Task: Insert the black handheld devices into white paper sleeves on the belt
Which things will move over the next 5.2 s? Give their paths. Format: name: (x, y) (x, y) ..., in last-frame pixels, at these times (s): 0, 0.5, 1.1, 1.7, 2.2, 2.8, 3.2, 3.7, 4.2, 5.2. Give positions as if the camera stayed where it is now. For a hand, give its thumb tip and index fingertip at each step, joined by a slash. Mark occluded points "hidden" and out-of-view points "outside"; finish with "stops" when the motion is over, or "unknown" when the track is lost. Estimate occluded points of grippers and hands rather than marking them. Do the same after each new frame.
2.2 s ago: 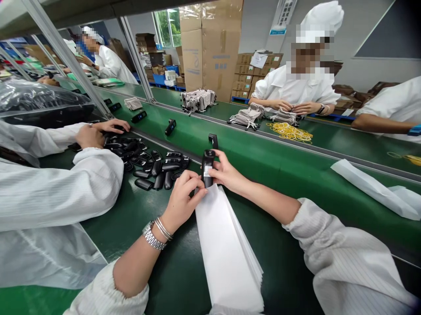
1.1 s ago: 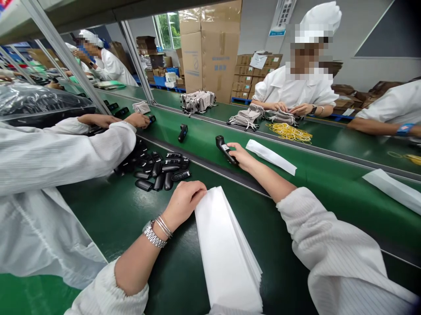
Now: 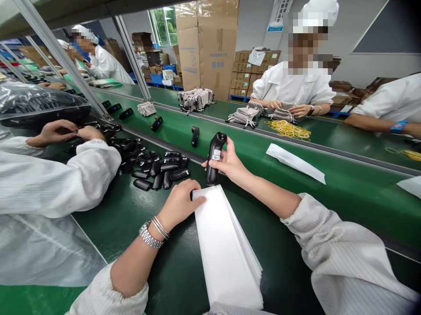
black handheld device: (214, 157) (216, 156) (198, 173) (208, 167) (206, 171) hidden hidden hidden hidden hidden
black handheld device: (195, 136) (195, 136) (195, 136) (195, 136) (195, 136) (195, 136) (245, 154) (246, 145) (234, 146) hidden
white paper sleeve: (222, 245) (220, 243) (206, 237) (191, 251) (191, 249) (214, 189) (402, 188) stops
white paper sleeve: hidden hidden hidden hidden hidden (225, 249) (225, 249) (228, 248) (235, 240) (226, 231)
left hand: (205, 196)/(199, 196) (201, 189)/(202, 190) (198, 184)/(197, 187) (207, 195)/(199, 199) (206, 193)/(202, 197) (190, 177)/(189, 182) (211, 194)/(203, 189) (211, 182)/(209, 191) (212, 187)/(210, 195) (199, 173)/(198, 177)
right hand: (209, 163)/(220, 135) (210, 158)/(224, 133) (196, 181)/(194, 171) (212, 153)/(215, 141) (206, 164)/(208, 149) (213, 154)/(208, 161) (244, 148)/(251, 144) (243, 141)/(245, 130) (229, 140)/(233, 128) (197, 182)/(199, 188)

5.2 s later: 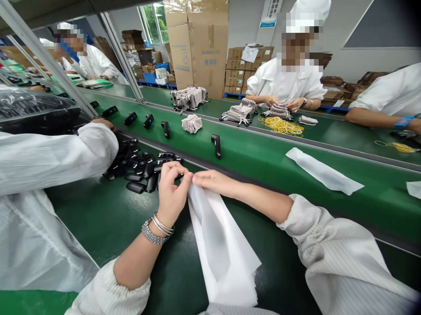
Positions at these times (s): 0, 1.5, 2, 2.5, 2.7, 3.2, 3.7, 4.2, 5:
black handheld device: (165, 129) (165, 129) (165, 129) (165, 129) (165, 129) (204, 140) (196, 160) hidden hidden
black handheld device: (149, 121) (149, 121) (149, 121) (149, 121) (149, 121) (149, 121) (149, 121) (149, 121) (206, 138)
white paper sleeve: (214, 232) (342, 187) stops
white paper sleeve: hidden (203, 228) (241, 153) (323, 174) stops
white paper sleeve: hidden hidden (218, 242) (218, 242) (218, 242) (216, 236) (214, 238) (208, 189) (243, 156)
left hand: (191, 174)/(190, 177) (191, 174)/(191, 178) (192, 173)/(191, 181) (201, 189)/(195, 190) (196, 185)/(194, 191) (199, 186)/(199, 189) (202, 186)/(200, 188) (191, 177)/(187, 183) (197, 187)/(198, 191)
right hand: (189, 183)/(192, 189) (192, 177)/(191, 179) (230, 134)/(228, 139) (214, 164)/(211, 167) (212, 162)/(209, 161) (207, 145)/(209, 135) (198, 169)/(206, 142) (201, 156)/(199, 162) (212, 144)/(213, 134)

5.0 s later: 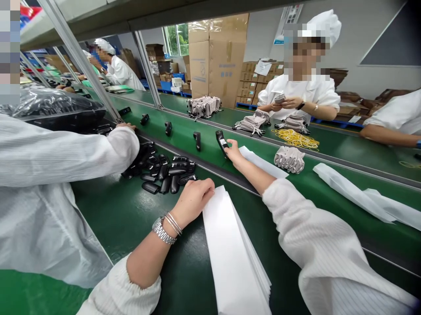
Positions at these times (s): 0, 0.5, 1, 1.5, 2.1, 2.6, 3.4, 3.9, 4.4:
black handheld device: (222, 144) (215, 167) hidden hidden hidden hidden hidden hidden hidden
black handheld device: (197, 140) (197, 140) (197, 140) (216, 143) (221, 167) (231, 159) hidden hidden hidden
black handheld device: (168, 128) (168, 128) (168, 128) (168, 128) (168, 128) (168, 128) (168, 128) (213, 141) (218, 162)
white paper sleeve: (232, 249) (228, 237) (241, 164) (384, 206) stops
white paper sleeve: hidden hidden (230, 246) (229, 242) (231, 244) (228, 238) (255, 160) (312, 178) (312, 178)
left hand: (212, 191)/(212, 195) (215, 185)/(214, 187) (211, 186)/(203, 189) (210, 186)/(206, 196) (215, 185)/(214, 188) (216, 187)/(214, 190) (212, 192)/(203, 191) (211, 185)/(208, 194) (214, 187)/(211, 189)
right hand: (226, 150)/(227, 141) (214, 173)/(215, 155) (233, 141)/(233, 147) (218, 150)/(218, 143) (216, 176)/(222, 153) (230, 157)/(240, 137) (241, 138)/(242, 144) (213, 149)/(212, 149) (217, 171)/(224, 142)

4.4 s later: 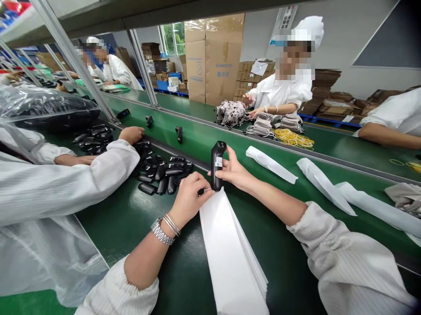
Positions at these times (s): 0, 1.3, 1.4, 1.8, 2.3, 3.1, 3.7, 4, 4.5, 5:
black handheld device: (179, 134) (179, 134) (179, 134) (179, 134) (179, 134) (179, 134) (232, 152) (233, 143) (220, 163) hidden
white paper sleeve: (228, 249) (253, 165) (248, 157) (368, 206) stops
white paper sleeve: hidden (230, 255) (230, 255) (230, 255) (230, 255) (230, 255) (230, 255) (230, 250) (230, 250) (218, 237)
left hand: (212, 190)/(210, 192) (206, 186)/(208, 187) (208, 188)/(210, 188) (210, 189)/(212, 189) (212, 190)/(214, 190) (212, 191)/(214, 190) (210, 202)/(203, 201) (208, 190)/(203, 200) (213, 189)/(210, 192) (199, 176)/(199, 182)
right hand: (216, 174)/(222, 144) (247, 142)/(242, 140) (241, 152)/(237, 140) (221, 173)/(214, 163) (222, 172)/(222, 153) (224, 171)/(223, 154) (235, 161)/(233, 157) (237, 152)/(239, 145) (216, 171)/(226, 141) (202, 190)/(201, 194)

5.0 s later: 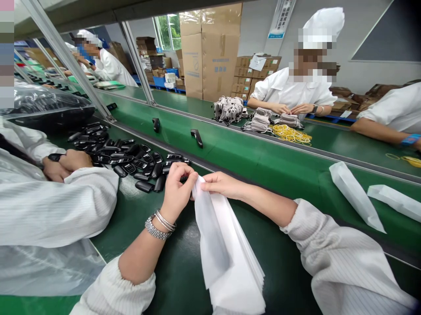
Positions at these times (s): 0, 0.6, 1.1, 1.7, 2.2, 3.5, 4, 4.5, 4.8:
black handheld device: (197, 137) (197, 137) (201, 140) hidden hidden (230, 160) (226, 166) (243, 150) hidden
white paper sleeve: (212, 232) (379, 200) stops
white paper sleeve: hidden (224, 244) (222, 243) (224, 247) (234, 243) (220, 222) (214, 223) (207, 213) (211, 222)
left hand: (194, 173)/(195, 178) (201, 182)/(201, 190) (202, 184)/(202, 189) (208, 184)/(208, 188) (204, 182)/(205, 185) (201, 175)/(202, 180) (205, 179)/(207, 183) (209, 183)/(207, 186) (210, 184)/(212, 187)
right hand: (197, 186)/(197, 191) (214, 152)/(211, 141) (211, 146)/(214, 134) (215, 160)/(226, 138) (206, 171)/(210, 153) (213, 181)/(210, 162) (214, 183)/(211, 168) (240, 137)/(247, 125) (223, 156)/(222, 141)

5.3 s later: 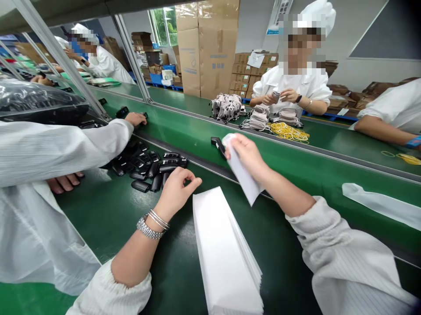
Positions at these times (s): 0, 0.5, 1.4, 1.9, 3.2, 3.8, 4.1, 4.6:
black handheld device: (218, 146) (220, 144) (208, 162) hidden hidden hidden hidden hidden
white paper sleeve: (242, 169) (362, 203) stops
white paper sleeve: (222, 249) (220, 238) (216, 239) (229, 175) (274, 182) stops
left hand: (200, 180)/(195, 184) (201, 187)/(200, 192) (207, 187)/(204, 188) (193, 173)/(194, 179) (201, 182)/(198, 193) (204, 185)/(201, 192) stops
right hand: (230, 139)/(227, 148) (222, 149)/(223, 140) (205, 170)/(212, 143) (223, 145)/(218, 151) (213, 174)/(211, 177) stops

